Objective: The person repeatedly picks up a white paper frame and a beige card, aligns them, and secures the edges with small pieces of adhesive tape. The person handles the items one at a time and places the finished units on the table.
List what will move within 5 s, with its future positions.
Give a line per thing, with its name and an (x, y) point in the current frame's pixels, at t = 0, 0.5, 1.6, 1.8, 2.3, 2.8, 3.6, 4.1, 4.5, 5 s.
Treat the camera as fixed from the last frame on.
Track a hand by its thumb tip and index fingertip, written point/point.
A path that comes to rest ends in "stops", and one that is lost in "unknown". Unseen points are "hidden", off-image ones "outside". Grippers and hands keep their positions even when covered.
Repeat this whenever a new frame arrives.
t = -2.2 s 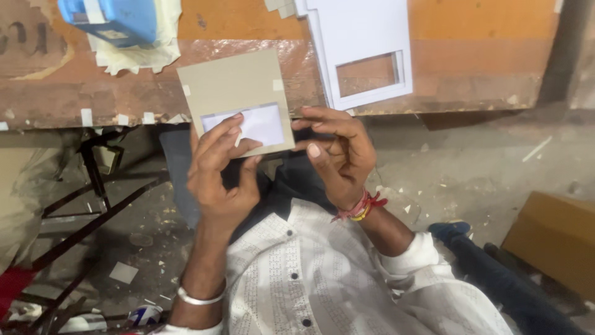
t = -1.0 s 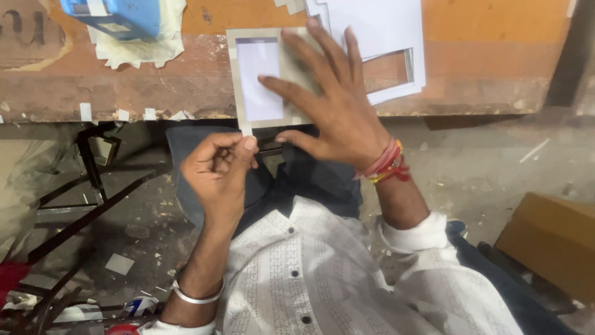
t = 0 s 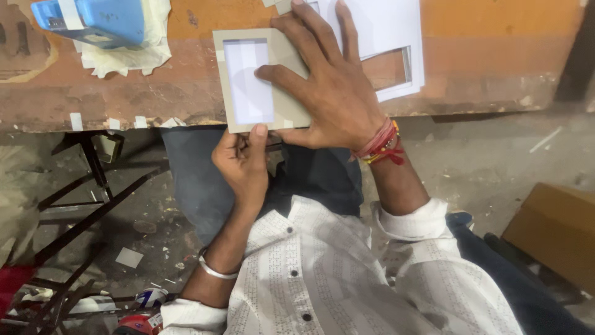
beige card box with window: (266, 79) (251, 116) (275, 131) (273, 125) (207, 108) (242, 38) (239, 76) (236, 76) (237, 65) (236, 65)
small piece of masking tape: (260, 127) (253, 174) (270, 177) (265, 174) (262, 151) hidden hidden hidden hidden hidden
small piece of masking tape: hidden hidden hidden hidden hidden hidden hidden hidden outside (206, 120)
left hand: (260, 126)/(261, 126) (248, 154)/(246, 145) (221, 160)/(187, 123) (265, 176)/(204, 151) (215, 150)/(175, 122) (260, 155)/(263, 151) (199, 139)/(203, 135) (68, 82)/(55, 71) outside (201, 122)/(205, 126)
right hand: (278, 129)/(264, 75) (285, 164)/(268, 129) (289, 178)/(276, 135) (286, 174)/(273, 122) (279, 144)/(269, 120) (270, 128)/(260, 87) (276, 131)/(234, 57) (271, 126)/(250, 63) (270, 119)/(254, 57) (266, 116)/(256, 63)

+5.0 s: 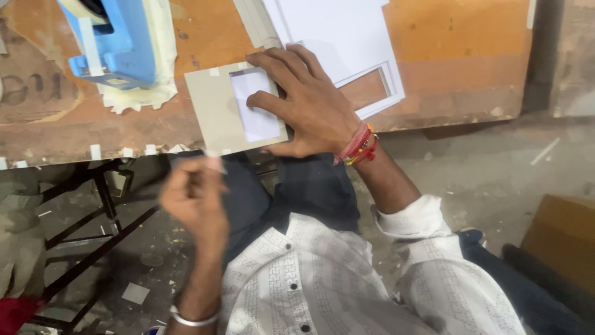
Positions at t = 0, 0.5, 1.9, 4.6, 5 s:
beige card box with window: (237, 108) (238, 111) (247, 203) hidden hidden
small piece of masking tape: (213, 155) (249, 150) (281, 247) hidden hidden
left hand: (209, 157)/(212, 161) (250, 156)/(254, 167) (245, 184)/(238, 177) (225, 87)/(219, 94) (225, 93)/(218, 99)
right hand: (265, 149)/(255, 105) (263, 150)/(262, 108) (289, 235)/(275, 188) (331, 6)/outside outside

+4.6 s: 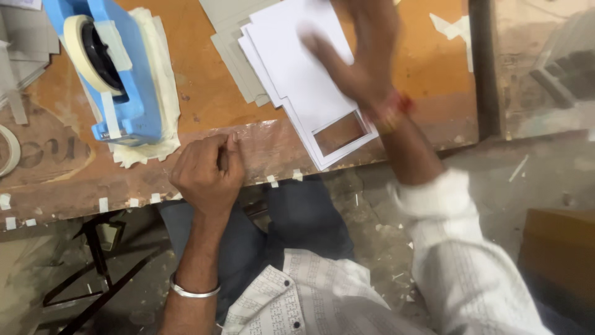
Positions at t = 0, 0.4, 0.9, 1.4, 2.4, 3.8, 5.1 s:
white die-cut card sheet with window: (302, 74) (302, 74) (302, 74) (302, 74) (302, 74) (307, 79) (296, 206)
left hand: (230, 137)/(225, 144) (230, 143)/(224, 148) (229, 145)/(222, 150) (229, 145)/(223, 151) (228, 143)/(222, 149) (231, 142)/(226, 148) (278, 203)/(253, 170)
right hand: (313, 72)/(335, 35) outside outside outside outside (317, 147)/(317, 128) (300, 214)/(311, 182)

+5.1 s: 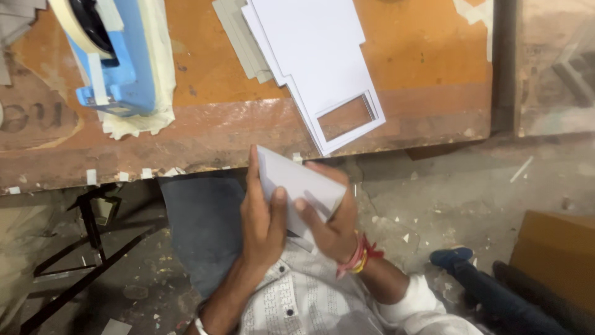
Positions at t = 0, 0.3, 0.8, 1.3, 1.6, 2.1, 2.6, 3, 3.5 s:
white die-cut card sheet with window: (297, 191) (296, 199) (276, 194) (265, 108) (272, 109) stops
small piece of masking tape: hidden hidden hidden hidden hidden hidden hidden (99, 70) (97, 106)
left hand: (281, 187)/(255, 149) (272, 174)/(259, 152) (239, 198)/(229, 198) (254, 180)/(238, 181) (256, 181)/(241, 187) (259, 182)/(244, 188) (204, 185)/(196, 181) (104, 88)/(102, 81) (110, 112)/(112, 117)
right hand: (303, 200)/(317, 166) (302, 193)/(309, 167) (310, 188)/(304, 174) (241, 142)/(230, 150) (247, 169)/(234, 158) (246, 182)/(236, 159) (248, 169)/(239, 162) (252, 171)/(243, 163) (255, 165)/(240, 159)

